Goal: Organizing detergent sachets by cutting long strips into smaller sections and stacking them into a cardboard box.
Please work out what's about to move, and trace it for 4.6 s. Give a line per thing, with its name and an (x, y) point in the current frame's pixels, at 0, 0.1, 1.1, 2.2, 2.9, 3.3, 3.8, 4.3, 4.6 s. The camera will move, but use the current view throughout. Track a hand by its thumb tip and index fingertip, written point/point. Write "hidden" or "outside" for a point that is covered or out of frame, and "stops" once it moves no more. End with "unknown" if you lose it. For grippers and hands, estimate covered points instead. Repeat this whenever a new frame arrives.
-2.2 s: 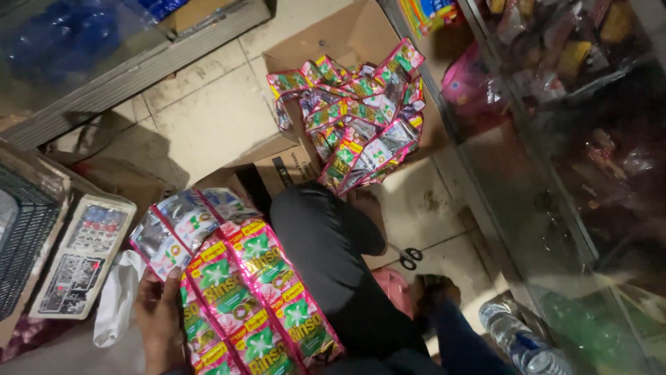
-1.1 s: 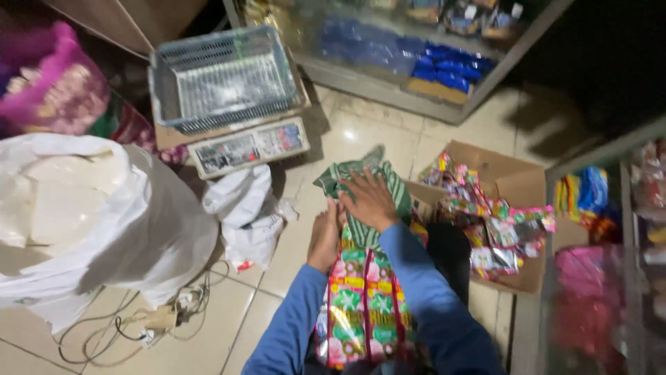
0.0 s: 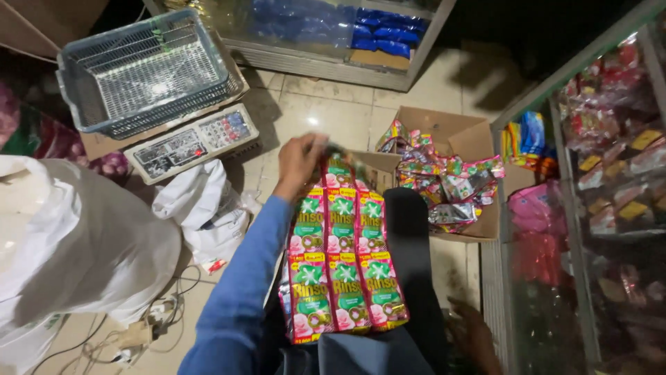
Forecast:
pink and green Rinso sachet sheet: (341, 250) (343, 235) (353, 209) (353, 237) (376, 216) (382, 218) (385, 213) (377, 211) (366, 216)
black-handled scissors: hidden hidden hidden hidden (416, 309) (403, 317) (408, 317) (457, 317) (448, 309)
left hand: (323, 142)/(329, 137) (334, 121)/(337, 117) (303, 308)/(317, 273) (313, 169)/(315, 170) (366, 225)/(363, 195) (376, 223)/(370, 194) (378, 216)/(371, 188) (380, 242)/(376, 213) (375, 296)/(385, 261)
right hand: (449, 321)/(451, 303) (433, 304)/(436, 294) (408, 230)/(413, 217) (395, 190)/(405, 165) (433, 312)/(429, 309) (412, 318)/(414, 313) (413, 312)/(422, 310) (451, 325)/(452, 322) (442, 327)/(449, 300)

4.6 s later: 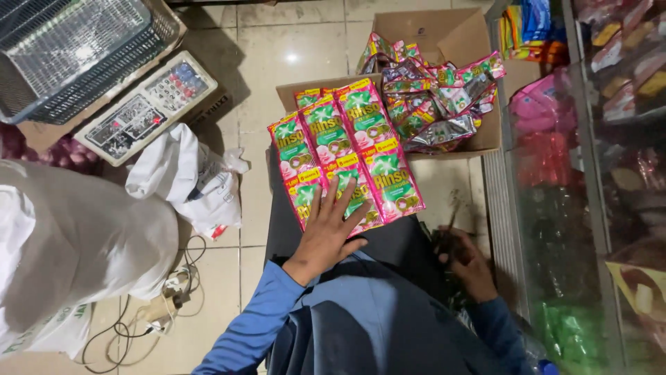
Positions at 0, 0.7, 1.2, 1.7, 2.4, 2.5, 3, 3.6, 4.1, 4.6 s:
black-handled scissors: (447, 237) (411, 257) (409, 241) (403, 229) (392, 218) (393, 218) (390, 216) (389, 211) (385, 206) (382, 202)
left hand: (367, 240)/(370, 203) (371, 229)/(375, 208) (371, 228)/(375, 205) (369, 225)/(374, 204) (366, 225)/(372, 205) (365, 225)/(372, 204) (364, 224)/(372, 204) stops
right hand: (443, 256)/(448, 228) (403, 259)/(402, 270) (391, 237)/(390, 244) (385, 230)/(387, 233) (371, 216)/(375, 222) (372, 217)/(376, 222) (368, 215)/(372, 218) (372, 211)/(373, 211) (371, 207)/(374, 213) (363, 196)/(374, 208)

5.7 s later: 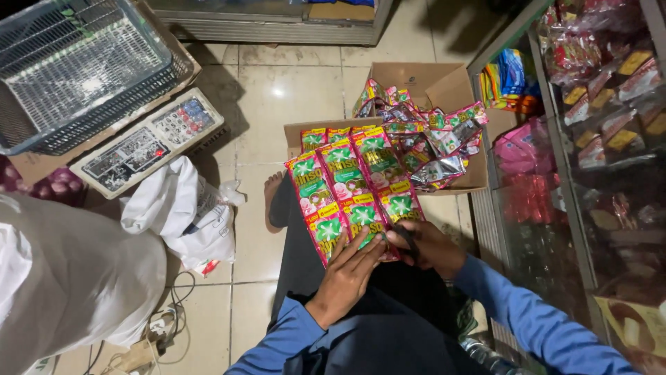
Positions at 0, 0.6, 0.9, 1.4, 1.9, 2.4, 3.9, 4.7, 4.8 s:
pink and green Rinso sachet sheet: (354, 195) (357, 210) (355, 210) (356, 211) (356, 210) (356, 210) (342, 235) stops
black-handled scissors: (402, 233) (400, 249) (405, 253) (401, 248) (393, 236) (390, 230) (384, 275) (380, 267) (379, 262)
left hand: (376, 262)/(384, 244) (376, 294)/(392, 279) (378, 296)/(391, 280) (375, 298)/(387, 284) (374, 298)/(385, 285) (373, 298)/(383, 284) (368, 355)/(376, 342) (374, 355)/(376, 318) (359, 296)/(362, 267)
right hand: (386, 234)/(399, 247) (387, 243)/(397, 258) (394, 248)/(394, 263) (389, 240)/(388, 254) (380, 229)/(389, 246) (376, 224)/(388, 241) (367, 271)/(379, 285) (363, 263)/(378, 276) (361, 259)/(373, 272)

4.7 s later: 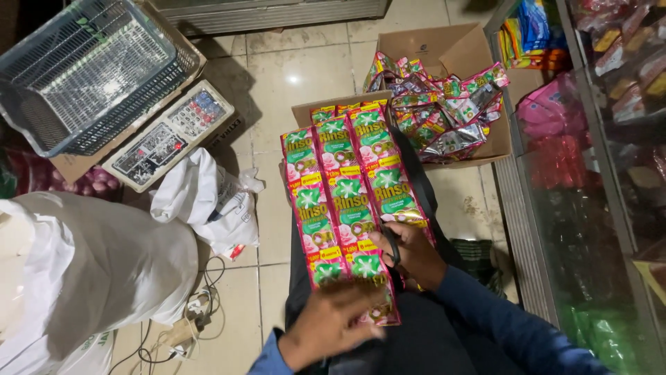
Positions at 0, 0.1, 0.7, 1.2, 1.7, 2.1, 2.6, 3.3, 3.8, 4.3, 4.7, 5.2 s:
pink and green Rinso sachet sheet: (350, 208) (350, 208) (347, 203) (354, 204) (353, 203) (353, 205) (357, 202) (366, 200) (359, 203) (360, 207) (361, 203) (357, 202)
black-handled scissors: (388, 240) (387, 235) (381, 226) (387, 218) (386, 214) (417, 225) (408, 114) (455, 200) (455, 238) (419, 272) (411, 279) (410, 278)
left hand: (381, 323)/(384, 289) (364, 267)/(368, 240) (367, 238)/(355, 201) (370, 242)/(358, 205) (368, 243)/(356, 207) (364, 243)/(354, 207) (313, 130)/(310, 144) (327, 232)/(323, 215) (336, 278)/(312, 272) (352, 273)/(372, 255) (379, 273)/(384, 240) (363, 273)/(376, 250)
right hand: (371, 236)/(387, 249) (369, 233)/(381, 245) (364, 218)/(376, 233) (368, 218)/(386, 240) (368, 211)/(386, 233) (400, 228)/(393, 215) (388, 129)/(399, 105) (436, 211)/(433, 195) (438, 247)/(444, 218) (415, 283)/(407, 263) (399, 288)/(397, 290) (397, 275)/(388, 290)

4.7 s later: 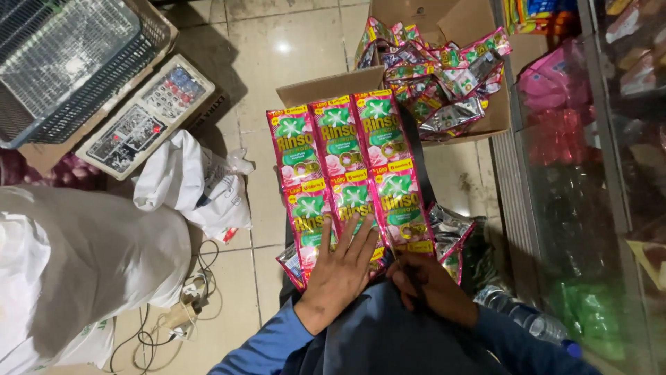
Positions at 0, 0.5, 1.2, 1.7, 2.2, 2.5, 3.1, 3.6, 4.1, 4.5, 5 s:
pink and green Rinso sachet sheet: (352, 187) (347, 187) (343, 187) (345, 189) (342, 190) (341, 190) stops
black-handled scissors: (404, 267) (403, 266) (392, 260) (390, 256) (384, 253) (382, 250) (381, 248) (382, 248) (382, 242) (385, 242) (381, 236)
left hand: (371, 262)/(376, 229) (355, 262)/(368, 240) (354, 263)/(364, 247) (358, 266)/(365, 250) (359, 267)/(365, 253) (359, 269)/(365, 254) (359, 268)/(363, 254) (351, 258)/(356, 259) (354, 258)/(352, 270) (352, 259)/(352, 270) (348, 260)/(351, 270)
right hand: (392, 276)/(390, 277) (389, 264)/(381, 278) (375, 254)/(382, 266) (374, 251)/(381, 268) (362, 249)/(376, 261) (362, 249)/(376, 261) (361, 246)/(372, 258) (363, 247)/(381, 258) (362, 241)/(380, 255) (363, 243)/(377, 254) (362, 238)/(375, 246)

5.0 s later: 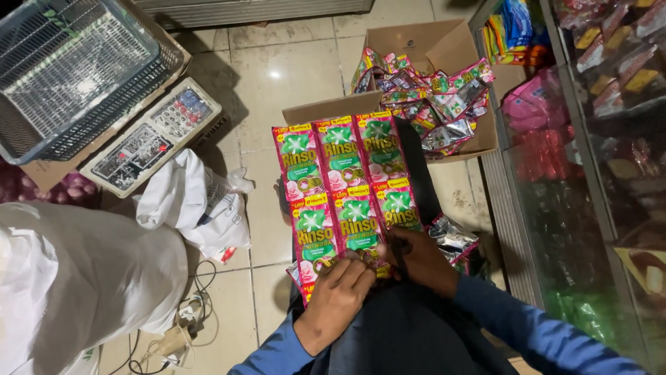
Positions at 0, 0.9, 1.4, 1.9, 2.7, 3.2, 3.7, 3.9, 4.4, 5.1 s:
pink and green Rinso sachet sheet: (352, 200) (351, 200) (351, 199) (352, 199) (350, 203) (350, 199) (348, 205) (350, 203) (381, 205) (369, 215)
black-handled scissors: (393, 246) (393, 238) (392, 232) (392, 229) (390, 218) (408, 227) (413, 155) (406, 157) (511, 189) (457, 284)
left hand: (364, 268)/(367, 277) (366, 273)/(369, 276) (371, 271)/(367, 278) (367, 270)/(367, 276) (368, 271)/(366, 278) (372, 280)/(371, 268) (300, 156)/(303, 165) (298, 151)/(304, 151) (338, 232)/(342, 217) (377, 299)/(379, 287)
right hand: (375, 248)/(387, 255) (376, 233)/(395, 248) (373, 228)/(385, 243) (373, 227)/(397, 240) (372, 212)/(386, 232) (390, 228)/(387, 226) (393, 169)/(401, 143) (388, 179)/(393, 147) (491, 196)/(473, 174) (458, 307)/(453, 296)

